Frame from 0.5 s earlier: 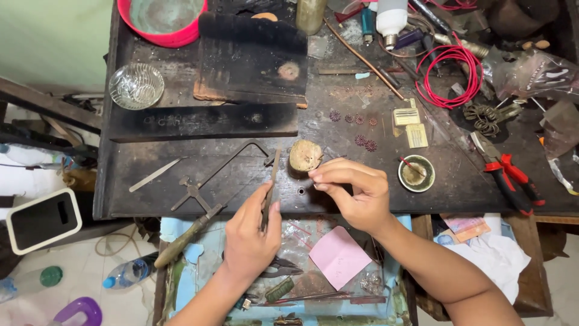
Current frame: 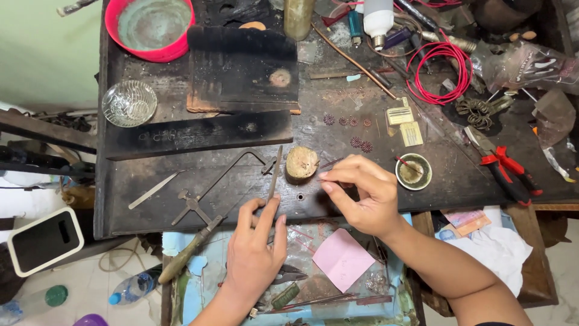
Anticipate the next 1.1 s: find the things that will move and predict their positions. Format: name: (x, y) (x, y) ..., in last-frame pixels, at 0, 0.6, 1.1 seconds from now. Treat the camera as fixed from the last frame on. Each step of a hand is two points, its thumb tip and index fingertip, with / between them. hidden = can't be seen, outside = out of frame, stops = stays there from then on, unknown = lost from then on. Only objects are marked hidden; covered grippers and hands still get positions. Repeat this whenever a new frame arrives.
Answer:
small copper wire piece: (318, 179) (310, 191) (300, 203)
left hand: (281, 220)/(278, 202) (289, 218)/(286, 204) (291, 204)/(296, 205)
right hand: (325, 181)/(323, 177) (316, 194)/(315, 190) (300, 203)/(299, 191)

